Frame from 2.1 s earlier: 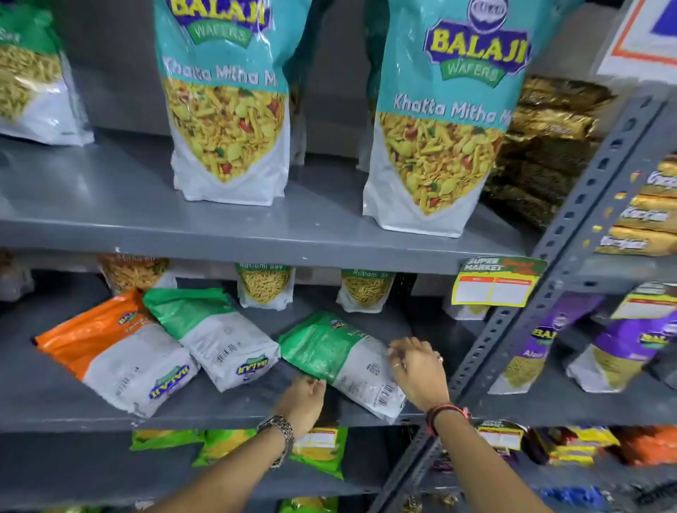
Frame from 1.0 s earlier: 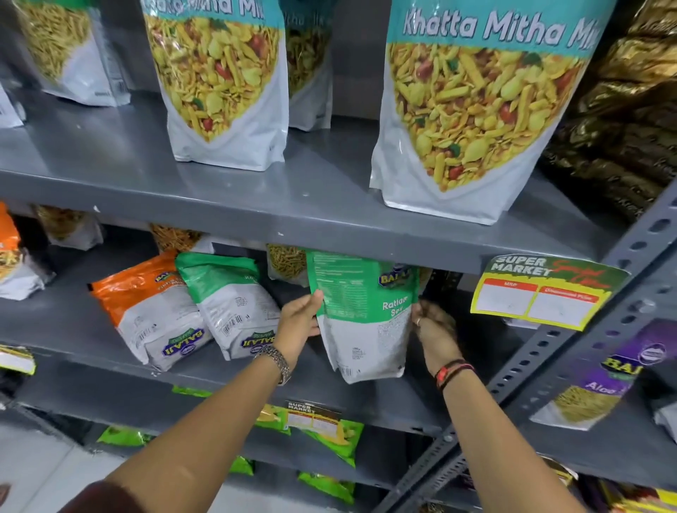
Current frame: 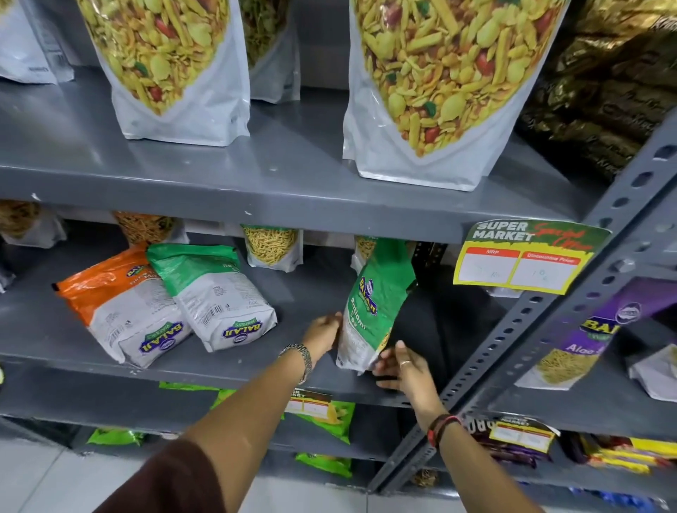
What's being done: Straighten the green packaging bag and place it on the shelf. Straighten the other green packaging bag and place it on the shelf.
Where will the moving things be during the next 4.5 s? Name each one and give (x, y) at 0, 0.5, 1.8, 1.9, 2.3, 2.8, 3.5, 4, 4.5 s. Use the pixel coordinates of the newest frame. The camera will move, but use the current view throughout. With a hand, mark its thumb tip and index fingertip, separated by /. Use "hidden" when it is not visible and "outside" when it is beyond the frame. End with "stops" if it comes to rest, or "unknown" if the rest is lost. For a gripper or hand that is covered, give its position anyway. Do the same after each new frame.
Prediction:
green Balaji Ratlami Sev bag: (373, 305) (372, 304) (401, 302) stops
green Balaji Ratlami Sev bag: (212, 294) (212, 294) (212, 294) (208, 293) (206, 300) (232, 286) (262, 289) (264, 293) (265, 288)
left hand: (340, 315)/(345, 323) (350, 348)/(344, 341) (183, 320)/(210, 328) (183, 305)/(208, 315) (197, 335)/(209, 323) (205, 281)/(202, 294) (221, 297)/(238, 319) (226, 303)/(236, 308) (228, 304)/(250, 308)
right hand: (398, 343)/(381, 360) (414, 297)/(377, 300) (274, 284)/(269, 303) (266, 283)/(256, 298) (257, 304)/(247, 308) (284, 299)/(271, 290) (311, 298)/(299, 321) (312, 306)/(285, 323) (317, 284)/(303, 294)

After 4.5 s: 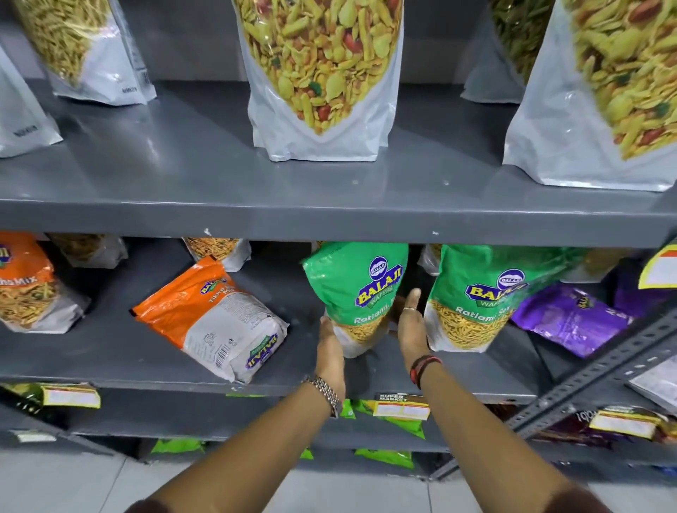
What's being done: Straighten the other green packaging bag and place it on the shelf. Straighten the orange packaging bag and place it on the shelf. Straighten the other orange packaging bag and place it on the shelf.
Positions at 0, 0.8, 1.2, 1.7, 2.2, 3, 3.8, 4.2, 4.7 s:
green Balaji Ratlami Sev bag: (362, 296) (391, 294) stops
orange Balaji Tikha Mitha Mix bag: (214, 319) (214, 319) (213, 322) (173, 308) (186, 282) (200, 296) (210, 285) stops
left hand: (327, 315)/(341, 316) (242, 393)/(256, 387) (180, 333)/(186, 348) (128, 310)/(136, 313) (135, 283)/(150, 290) (168, 328)/(178, 323) (175, 298)/(204, 300) (122, 327)/(135, 319) (12, 313)/outside
right hand: (415, 288)/(389, 298) (322, 338)/(308, 344) (254, 296)/(265, 301) (246, 309)/(233, 311) (237, 281)/(229, 287) (250, 304)/(235, 318) (263, 305)/(250, 306) (229, 350)/(218, 348) (57, 317)/(94, 296)

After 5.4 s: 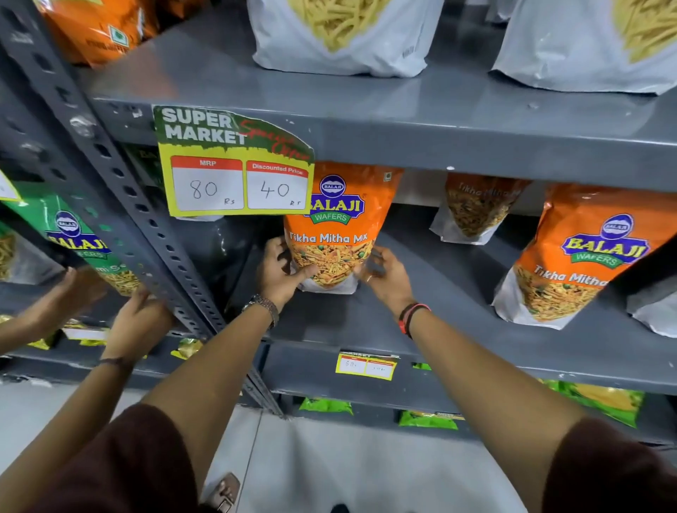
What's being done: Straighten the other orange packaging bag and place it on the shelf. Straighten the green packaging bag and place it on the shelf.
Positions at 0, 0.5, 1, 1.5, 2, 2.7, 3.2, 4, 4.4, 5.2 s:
green Balaji Ratlami Sev bag: (666, 294) (666, 294) (666, 294) (666, 294) (666, 294) (666, 294) (666, 294) (666, 294) (666, 294) outside
green Balaji Ratlami Sev bag: (656, 309) (656, 309) (656, 309) (656, 309) (656, 309) (656, 309) (656, 309) (656, 269) (667, 271) outside
orange Balaji Tikha Mitha Mix bag: (580, 257) (580, 257) (576, 265) (511, 252) (509, 252) stops
orange Balaji Tikha Mitha Mix bag: (333, 227) (315, 239) stops
left hand: (317, 269)/(289, 243) (422, 296)/(421, 296) (528, 308)/(507, 283) (468, 295)/(452, 268) (465, 308)/(452, 268) (463, 330)/(465, 316) outside/(643, 290) (671, 325)/(635, 279) (649, 322)/(631, 297) outside
right hand: (354, 267)/(369, 250) (503, 327)/(504, 321) (586, 305)/(588, 285) (532, 288)/(527, 271) (539, 282)/(526, 269) (654, 344)/(634, 337) outside outside outside outside

